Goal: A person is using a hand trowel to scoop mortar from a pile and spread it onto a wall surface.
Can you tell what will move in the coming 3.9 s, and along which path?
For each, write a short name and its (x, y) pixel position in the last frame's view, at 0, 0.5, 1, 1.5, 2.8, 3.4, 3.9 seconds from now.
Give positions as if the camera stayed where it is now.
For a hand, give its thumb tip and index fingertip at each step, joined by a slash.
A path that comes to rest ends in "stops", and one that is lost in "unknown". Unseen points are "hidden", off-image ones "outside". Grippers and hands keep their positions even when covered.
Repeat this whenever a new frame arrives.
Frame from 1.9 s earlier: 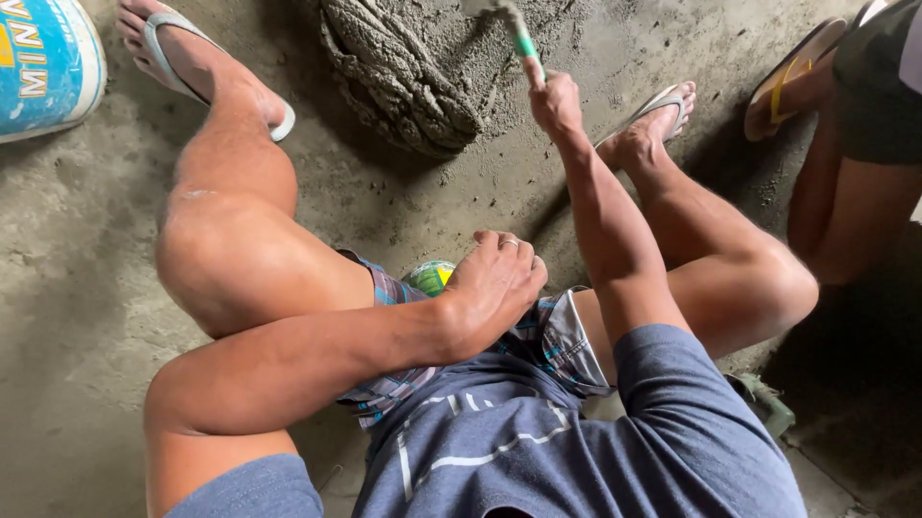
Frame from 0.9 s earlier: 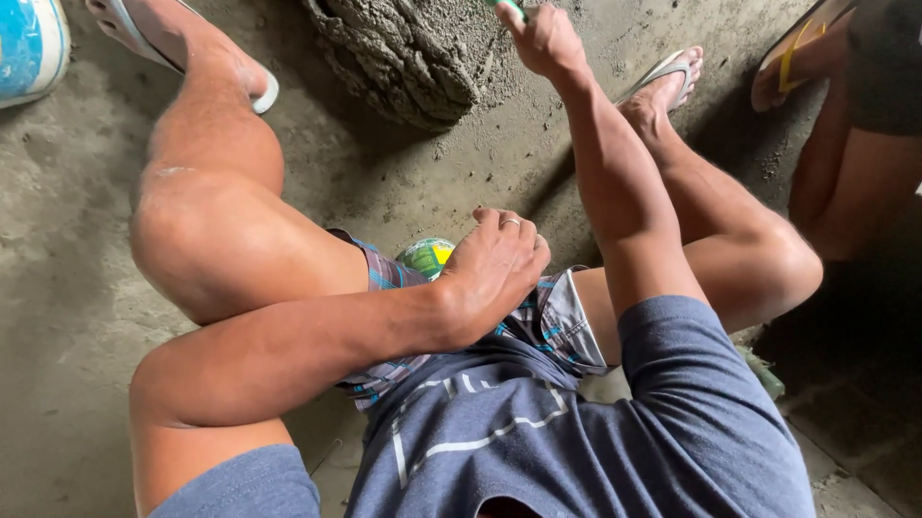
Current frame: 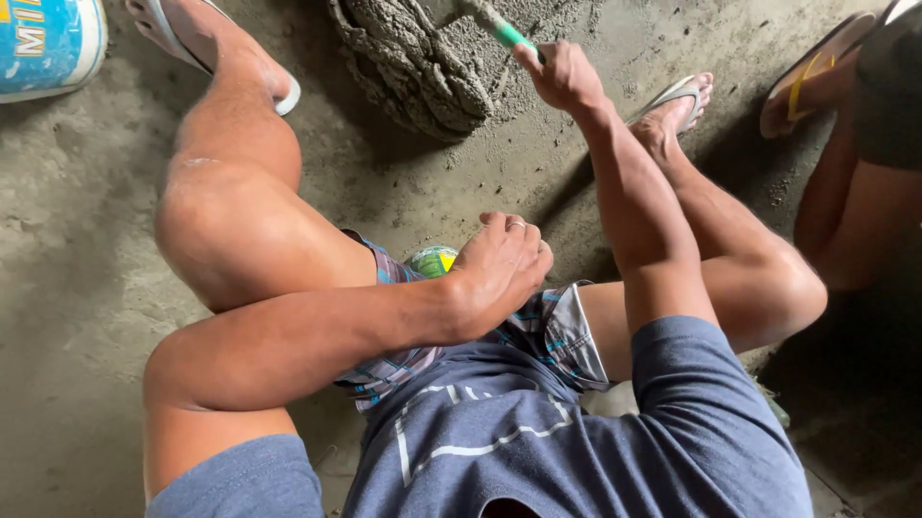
green-handled masonry trowel: (490, 19) (518, 5) (618, 15) (524, 76) (555, 65) (597, 59) (525, 53)
left hand: (524, 267)/(537, 242) (526, 266)/(536, 242) (518, 266)/(529, 245) (532, 270)/(537, 248) (527, 277)/(540, 253) stops
right hand: (517, 49)/(538, 79) (532, 23)/(549, 55) (621, 50)/(610, 86) (544, 102)/(567, 135) (582, 86)/(607, 131) (629, 83)/(661, 131) (553, 78)/(578, 117)

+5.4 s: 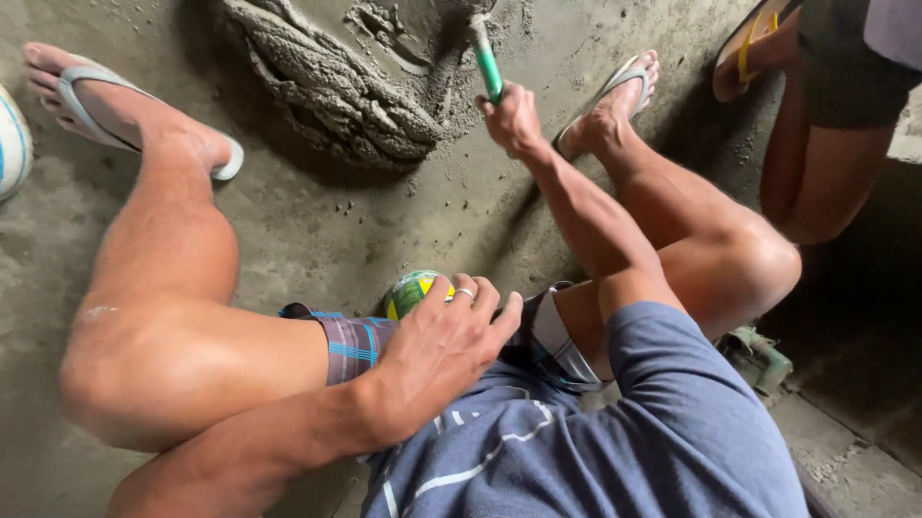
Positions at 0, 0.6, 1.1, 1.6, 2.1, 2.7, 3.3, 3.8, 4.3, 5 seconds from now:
green-handled masonry trowel: (481, 42) (502, 125) outside outside (440, 54) (465, 73) (580, 19) outside (474, 81) outside
left hand: (484, 332)/(510, 292) (504, 288)/(518, 260) (476, 287)/(501, 250) (471, 274)/(502, 234) (480, 293)/(495, 263) (487, 282)/(497, 258) (483, 305)/(506, 265) (489, 301)/(507, 263) (499, 309)/(512, 277) (492, 317)/(505, 272)
right hand: (482, 93)/(484, 104) (547, 198)/(537, 156) (617, 36)/(632, 54) outside (508, 110)/(492, 87) (489, 162)/(495, 140) (567, 81)/(578, 98) (501, 58)/(498, 61) (527, 138)/(528, 119) outside

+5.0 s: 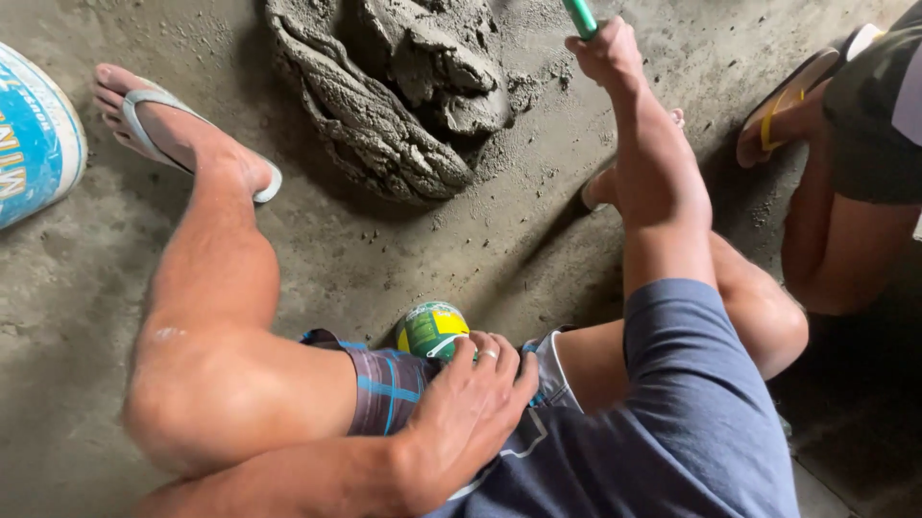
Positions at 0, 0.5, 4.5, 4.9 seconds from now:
green-handled masonry trowel: (578, 11) outside (697, 199) (715, 186)
right hand: (574, 43)/(581, 50) outside (713, 256)/(759, 274) (725, 248)/(768, 262)

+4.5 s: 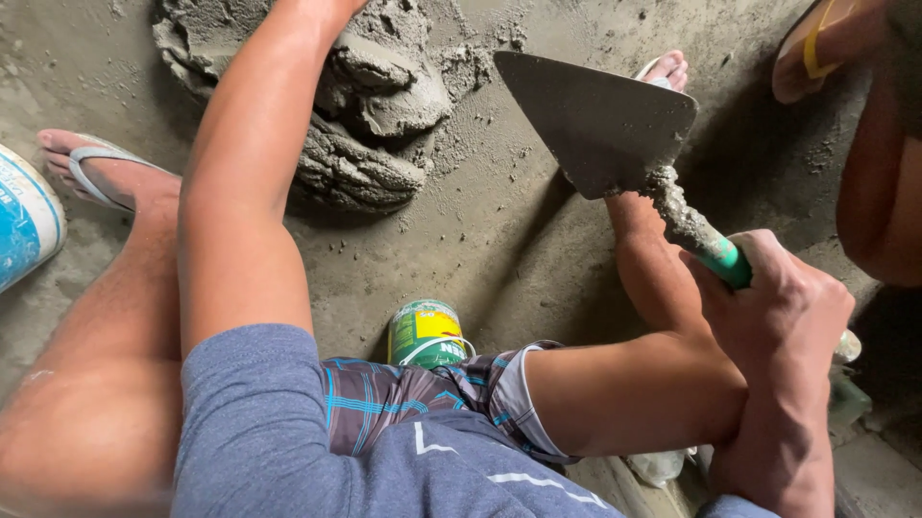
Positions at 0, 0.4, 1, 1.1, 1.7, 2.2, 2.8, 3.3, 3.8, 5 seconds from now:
green-handled masonry trowel: (660, 184) (666, 174) (623, 189) (629, 179) (588, 192) (464, 206) (421, 212) (430, 165) (421, 253) (380, 228)
right hand: (681, 254)/(739, 273) (685, 249)/(741, 263) (647, 256)/(694, 244) (652, 249)/(697, 245) (614, 258)/(647, 241) (493, 237)/(521, 236) (467, 220)/(469, 229) (438, 203)/(452, 218) (447, 258)/(457, 258) (377, 257)/(395, 265)

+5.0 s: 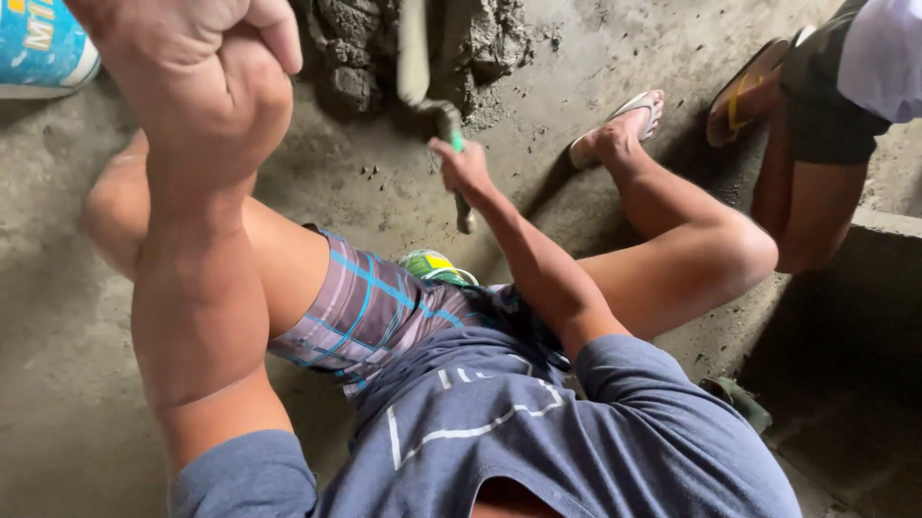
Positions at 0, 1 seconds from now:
green-handled masonry trowel: (444, 112) (469, 76)
left hand: (252, 47)/(299, 76) (309, 44)/(352, 66)
right hand: (430, 142)/(444, 155) (465, 85)/(477, 116)

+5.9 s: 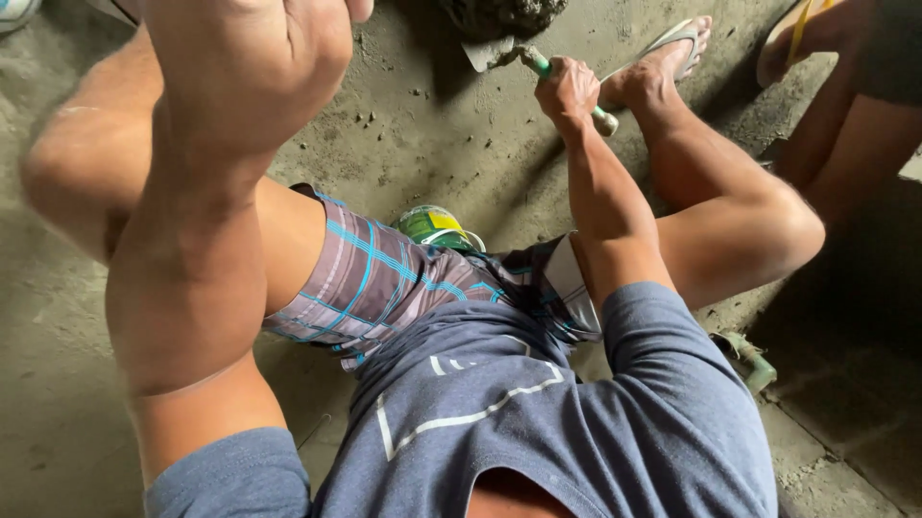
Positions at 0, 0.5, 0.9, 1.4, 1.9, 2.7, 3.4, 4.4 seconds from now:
green-handled masonry trowel: (526, 56) (572, 1) (526, 5) (330, 47) outside (370, 72) outside (562, 19)
right hand: (553, 65)/(550, 86) (547, 3)/(565, 36) (496, 41)/(501, 48) (331, 91)/(341, 87) outside (374, 119)/(381, 122) (429, 9)/(441, 31) (527, 22)/(537, 39)

